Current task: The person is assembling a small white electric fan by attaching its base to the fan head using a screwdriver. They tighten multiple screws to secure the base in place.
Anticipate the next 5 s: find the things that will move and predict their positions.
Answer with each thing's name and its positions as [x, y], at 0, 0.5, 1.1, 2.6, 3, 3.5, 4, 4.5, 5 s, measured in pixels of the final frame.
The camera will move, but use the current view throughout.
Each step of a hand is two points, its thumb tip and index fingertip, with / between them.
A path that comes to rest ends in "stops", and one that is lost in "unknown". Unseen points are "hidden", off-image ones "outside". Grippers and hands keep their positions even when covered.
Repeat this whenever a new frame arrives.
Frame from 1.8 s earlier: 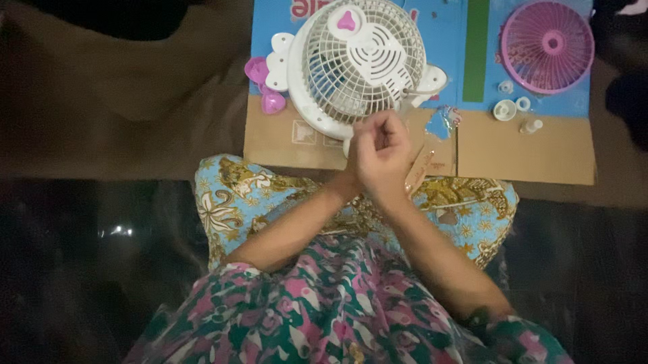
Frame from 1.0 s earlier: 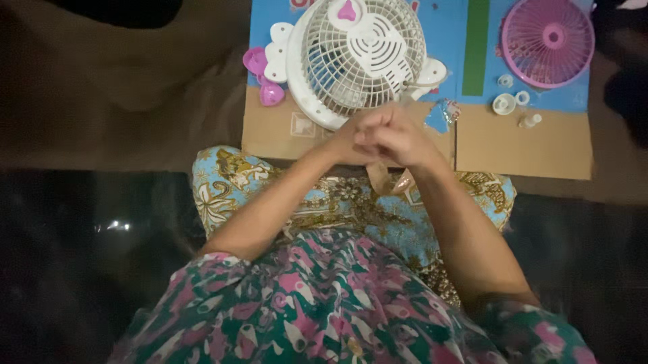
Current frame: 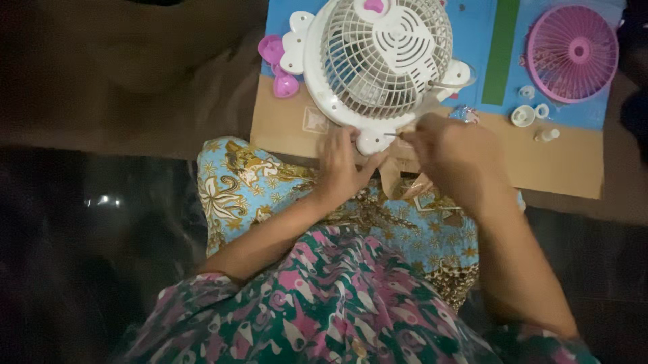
small white electric fan: [377, 57] [373, 56] [377, 44] [377, 49] [368, 53] [387, 47] [396, 49] stops
yellow-handled screwdriver: [407, 135] [448, 147] [472, 84] [427, 131] [463, 136] [474, 156] [479, 149] [468, 161] [446, 143]
left hand: [382, 155]/[357, 133] [379, 153]/[357, 130] [342, 114]/[325, 89] [354, 131]/[344, 104] [385, 156]/[377, 154] [414, 131]/[398, 150] [439, 119]/[433, 132] [399, 149]/[400, 131] [390, 155]/[412, 114]
right hand: [408, 133]/[421, 133] [441, 156]/[441, 164] [431, 85]/[441, 78] [408, 137]/[411, 126] [456, 145]/[432, 151] [475, 160]/[447, 162] [491, 149]/[462, 159] [474, 174]/[471, 165] [451, 151]/[460, 145]

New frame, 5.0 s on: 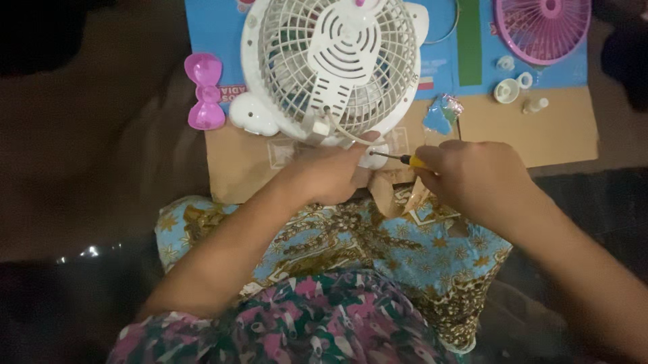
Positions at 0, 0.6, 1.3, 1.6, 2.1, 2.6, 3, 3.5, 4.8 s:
yellow-handled screwdriver: [411, 161] [403, 162] [404, 167] [406, 158] [394, 150] [417, 157] [410, 155] [404, 153] [392, 150]
left hand: [354, 179]/[370, 127] [332, 214]/[337, 201] [202, 264]/[202, 269] [176, 232]/[181, 228] [375, 175]/[356, 180] [370, 170]/[348, 185] [370, 169]/[346, 187] [373, 165]/[351, 183] [378, 163]/[365, 172]
right hand: [418, 170]/[427, 161] [419, 168]/[427, 167] [416, 175]/[423, 174] [417, 172]/[426, 169] [409, 154]/[419, 145] [443, 168]/[443, 146] [427, 169]/[426, 144] [420, 166]/[423, 142] [401, 151]/[435, 145]

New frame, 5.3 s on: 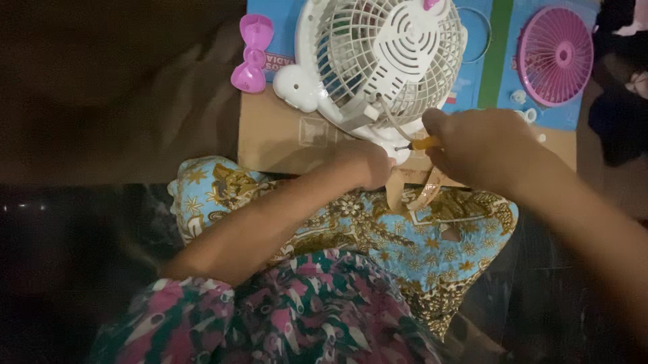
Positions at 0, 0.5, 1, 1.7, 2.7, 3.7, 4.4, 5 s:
yellow-handled screwdriver: [419, 145] [406, 152] [421, 149] [422, 153] [431, 157] [405, 150] [408, 150] [410, 151]
left hand: [392, 161]/[376, 163] [392, 161]/[375, 162] [394, 160]/[375, 166] [392, 154]/[395, 143] [392, 157]/[396, 142] [390, 157]/[390, 145] [391, 152]/[397, 154] [402, 161]/[395, 157]
right hand: [431, 150]/[441, 137] [431, 165]/[437, 163] [422, 141]/[456, 159] [421, 142]/[450, 161] [443, 164]/[472, 166] [411, 154]/[435, 158] [408, 160]/[423, 155] [410, 165]/[424, 158]

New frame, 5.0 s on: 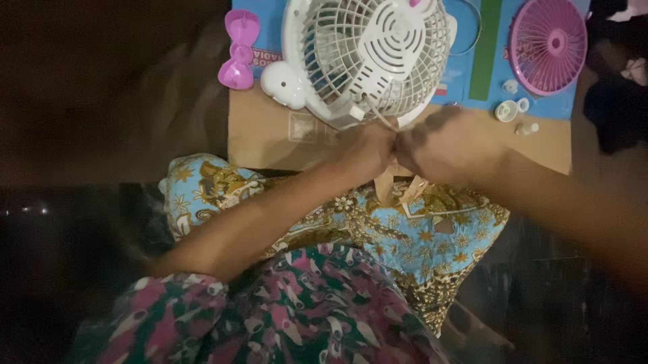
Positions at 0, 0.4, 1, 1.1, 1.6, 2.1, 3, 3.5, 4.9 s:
yellow-handled screwdriver: [403, 141] [404, 142] [414, 145] hidden hidden hidden [437, 162] [422, 156] hidden
left hand: [395, 152]/[389, 149] [404, 151]/[398, 140] [414, 157]/[409, 142] [415, 157]/[411, 139] [410, 153]/[422, 141] [392, 160]/[410, 150] [379, 160]/[396, 129] [379, 156]/[392, 123] [383, 161]/[388, 157]
right hand: [403, 155]/[417, 147] [436, 111]/[420, 136] [438, 124]/[424, 135] [431, 123]/[419, 138] [466, 114]/[441, 140] [425, 124]/[418, 147] [441, 150]/[428, 154] [410, 143]/[412, 147] [404, 173]/[405, 157]

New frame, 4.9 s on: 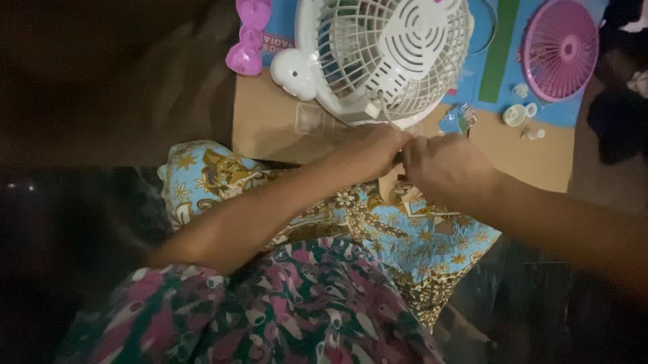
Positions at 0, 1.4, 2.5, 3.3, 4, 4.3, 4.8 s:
left hand: [400, 156]/[406, 152] [403, 164]/[410, 157] [420, 153]/[412, 136] [403, 160]/[397, 154] [406, 158]/[410, 142] [426, 154]/[424, 134] [425, 152]/[423, 138]
right hand: [422, 170]/[423, 153] [408, 162]/[429, 147] [425, 139]/[439, 141] [412, 141]/[435, 140] [413, 151]/[418, 141] [435, 124]/[453, 143] [430, 120]/[448, 141]

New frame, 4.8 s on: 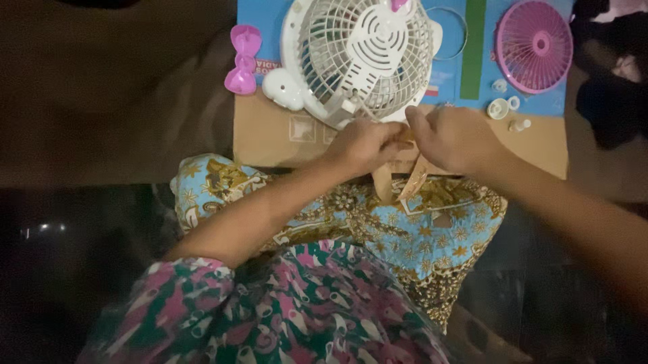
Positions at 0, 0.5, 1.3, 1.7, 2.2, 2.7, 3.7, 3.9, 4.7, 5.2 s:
small white electric fan: [357, 53] [357, 53] [343, 50] [340, 42] [338, 46] [352, 40] [345, 35] [343, 30] [350, 40] [351, 41]
yellow-handled screwdriver: [409, 135] [406, 127] [402, 116] [413, 121] [389, 124] [414, 103] [399, 132] [396, 125] [392, 140] [350, 121]
left hand: [405, 147]/[402, 135] [405, 156]/[404, 139] [339, 149]/[324, 132] [343, 141]/[329, 117] [352, 130]/[349, 129] [331, 128]/[324, 106] [292, 87]/[294, 73] [292, 86]/[298, 73] [318, 123]/[317, 110] [326, 126]/[324, 116]
right hand: [405, 117]/[425, 135] [400, 142]/[420, 134] [379, 133]/[381, 139] [394, 138]/[384, 135] [367, 145]/[372, 130] [401, 119]/[391, 107] [401, 142]/[405, 135] [395, 137]/[402, 136] [396, 149]/[399, 144] [357, 133]/[368, 128]

